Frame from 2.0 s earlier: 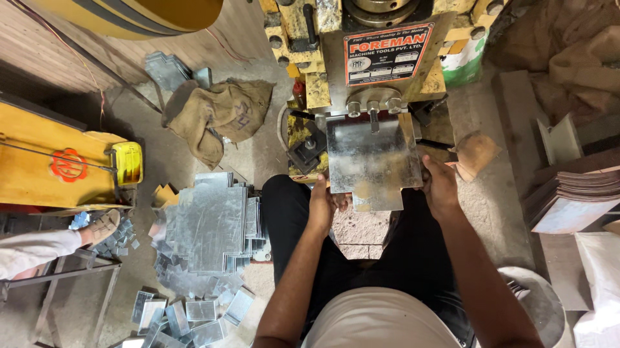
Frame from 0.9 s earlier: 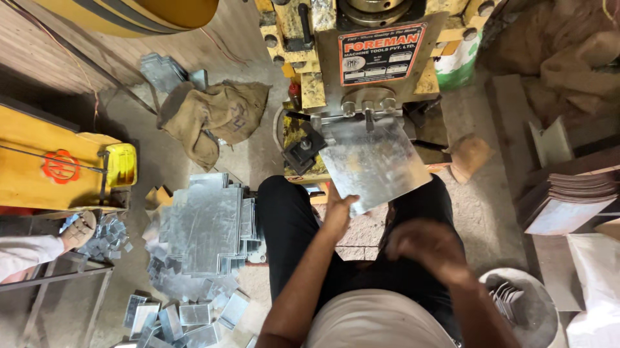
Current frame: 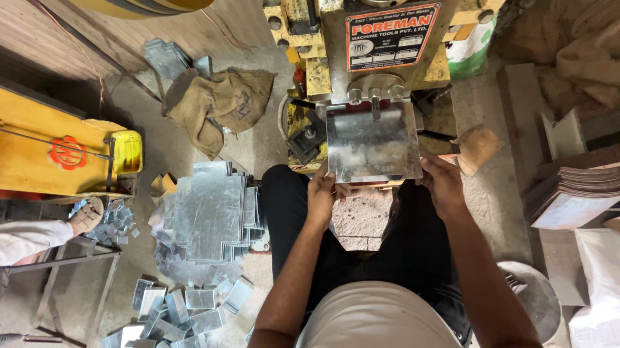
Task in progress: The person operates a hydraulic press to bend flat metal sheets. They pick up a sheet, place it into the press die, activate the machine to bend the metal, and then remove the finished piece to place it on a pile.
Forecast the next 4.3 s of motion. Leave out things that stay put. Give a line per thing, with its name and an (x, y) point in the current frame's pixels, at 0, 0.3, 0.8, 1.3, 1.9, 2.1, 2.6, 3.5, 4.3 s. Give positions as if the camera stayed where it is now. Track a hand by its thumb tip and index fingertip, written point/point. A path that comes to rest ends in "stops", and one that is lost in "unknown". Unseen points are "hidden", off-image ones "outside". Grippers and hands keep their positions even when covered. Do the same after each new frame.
notched galvanized metal sheet: (373, 145) (374, 145) (376, 136) (371, 150) (372, 138) (375, 128) (385, 126) (372, 126) (383, 120)
left hand: (331, 174)/(334, 159) (319, 167)/(341, 167) (323, 164)/(358, 163) (339, 172)/(330, 161) (353, 193)/(363, 189) (364, 189)/(371, 186) (380, 149)/(392, 159) (342, 150)/(336, 134) (351, 158)/(338, 133)
right hand: (425, 161)/(416, 151) (428, 156)/(416, 152) (421, 135)/(416, 130) (385, 177)/(378, 181) (385, 164)/(378, 170) (390, 166)/(380, 167) (447, 157)/(416, 162) (392, 145)/(413, 112) (410, 142)/(418, 127)

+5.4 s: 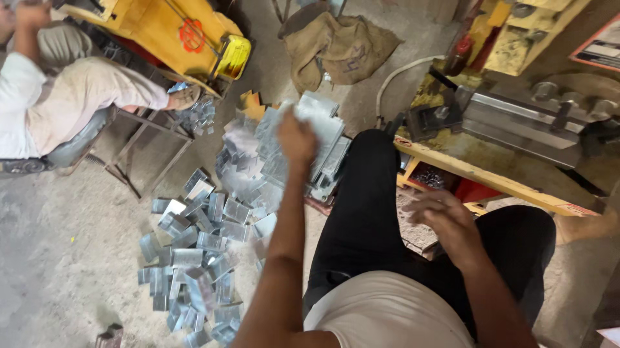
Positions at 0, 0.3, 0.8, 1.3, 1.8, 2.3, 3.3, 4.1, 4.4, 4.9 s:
notched galvanized metal sheet: (302, 140) (294, 142) (387, 154) (505, 194) (515, 171) (516, 171) (507, 168) (517, 161) (521, 161) (529, 162)
left hand: (313, 126)/(291, 111) (269, 124)/(250, 115) (361, 188)/(360, 191) (439, 173)/(436, 166) (436, 178)/(442, 177) (434, 161)/(448, 170) (450, 184)/(446, 162) (431, 155)/(439, 163) (423, 151)/(444, 156) (444, 156)/(469, 173)
right hand: (428, 214)/(419, 199) (481, 236)/(473, 226) (487, 226)/(469, 219) (533, 233)/(523, 213) (545, 205)/(554, 191) (581, 207)/(556, 190) (540, 228)/(548, 214) (573, 202)/(550, 183) (594, 206)/(562, 183) (585, 192)/(578, 183)

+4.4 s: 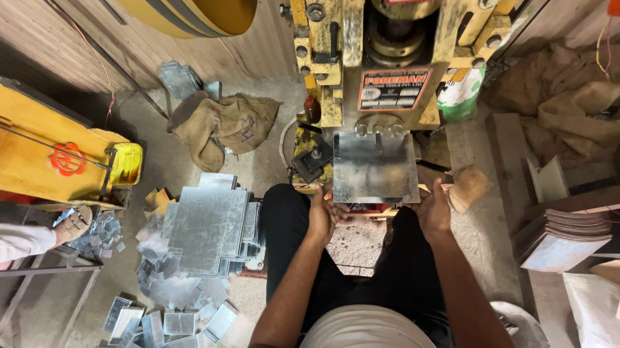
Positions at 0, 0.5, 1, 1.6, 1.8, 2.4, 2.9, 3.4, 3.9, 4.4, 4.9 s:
notched galvanized metal sheet: (375, 168) (387, 165) (378, 167) (373, 163) (373, 163) (377, 150) (389, 174) (372, 151) (371, 149) (377, 146) (381, 168)
left hand: (315, 186)/(335, 182) (330, 184)/(357, 189) (345, 192)/(345, 189) (349, 210)/(361, 205) (361, 218)/(371, 217) (379, 164)/(383, 180) (331, 181)/(345, 176) (340, 174)/(333, 157) (341, 175)/(331, 159) (346, 168)/(327, 161) (356, 208)/(343, 182)
right hand: (440, 178)/(418, 169) (433, 170)/(429, 164) (390, 199)/(380, 204) (384, 191)/(379, 195) (384, 190)/(379, 194) (429, 195)/(401, 198) (413, 188)/(433, 175) (392, 172)/(413, 147) (393, 175)/(413, 152) (396, 170)/(428, 145) (426, 170)/(412, 167)

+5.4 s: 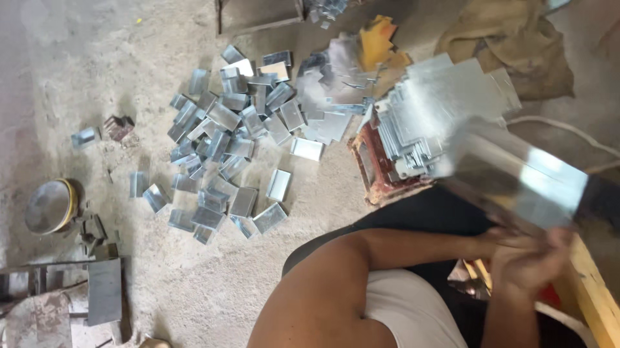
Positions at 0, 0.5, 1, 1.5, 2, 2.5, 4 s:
notched galvanized metal sheet: (453, 104) (453, 104) (453, 104) (444, 86) (454, 98) (450, 101) outside
left hand: (529, 252)/(534, 244) (506, 228)/(519, 220) (472, 92)/(470, 61) (447, 59)/(436, 21) (461, 142)/(453, 97) (459, 138)/(463, 111) (567, 237)/(574, 241)
right hand: (553, 236)/(535, 206) (438, 205)/(417, 191) (460, 234)/(436, 213) (521, 299)/(505, 276) (522, 282)/(506, 263) (544, 338)/(540, 311) outside

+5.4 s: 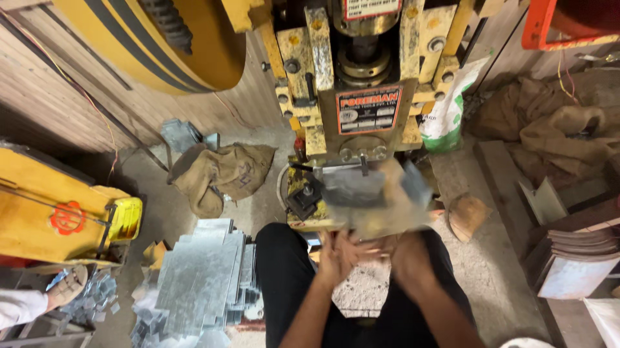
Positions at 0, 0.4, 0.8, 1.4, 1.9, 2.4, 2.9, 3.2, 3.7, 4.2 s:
notched galvanized metal sheet: (376, 198) (362, 211) (365, 200) (363, 203) (367, 197) (386, 203) (362, 202) (364, 202) (364, 188) (367, 196)
left hand: (325, 229)/(354, 218) (337, 232)/(335, 219) (324, 234)/(332, 229) (315, 228)/(330, 232) (329, 219)/(349, 227) (350, 232)/(359, 230) (331, 227)/(331, 217) (330, 237)/(330, 229) (355, 239)/(352, 231) (367, 213)/(365, 234)
right hand: (397, 236)/(386, 234) (412, 228)/(414, 213) (403, 225)/(408, 205) (420, 214)/(399, 214) (411, 193)/(403, 187) (401, 229)/(407, 217) (371, 229)/(366, 233) (372, 228)/(370, 232) (373, 235)/(369, 232) (416, 224)/(392, 229)

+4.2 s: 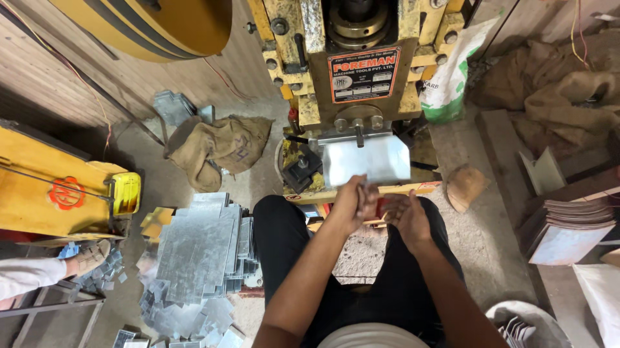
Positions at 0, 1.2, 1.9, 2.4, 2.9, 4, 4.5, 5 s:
notched galvanized metal sheet: (365, 161) (362, 151) (363, 149) (360, 189) hidden hidden hidden hidden
notched galvanized metal sheet: (193, 251) (193, 251) (193, 251) (193, 251) (193, 251) (258, 212) (370, 196) (368, 183)
left hand: (364, 180)/(362, 201) (332, 177)/(324, 161) (336, 180)/(320, 156) (351, 225)/(352, 216) (290, 220)/(289, 208) (264, 242)/(265, 254) (315, 204)/(315, 200) (329, 211)/(335, 210)
right hand: (414, 190)/(389, 195) (383, 172)/(399, 149) (384, 168)/(397, 145) (384, 200)/(387, 188) (271, 294)/(259, 301) (397, 226)/(379, 229) (407, 220)/(402, 207) (399, 207)/(410, 183)

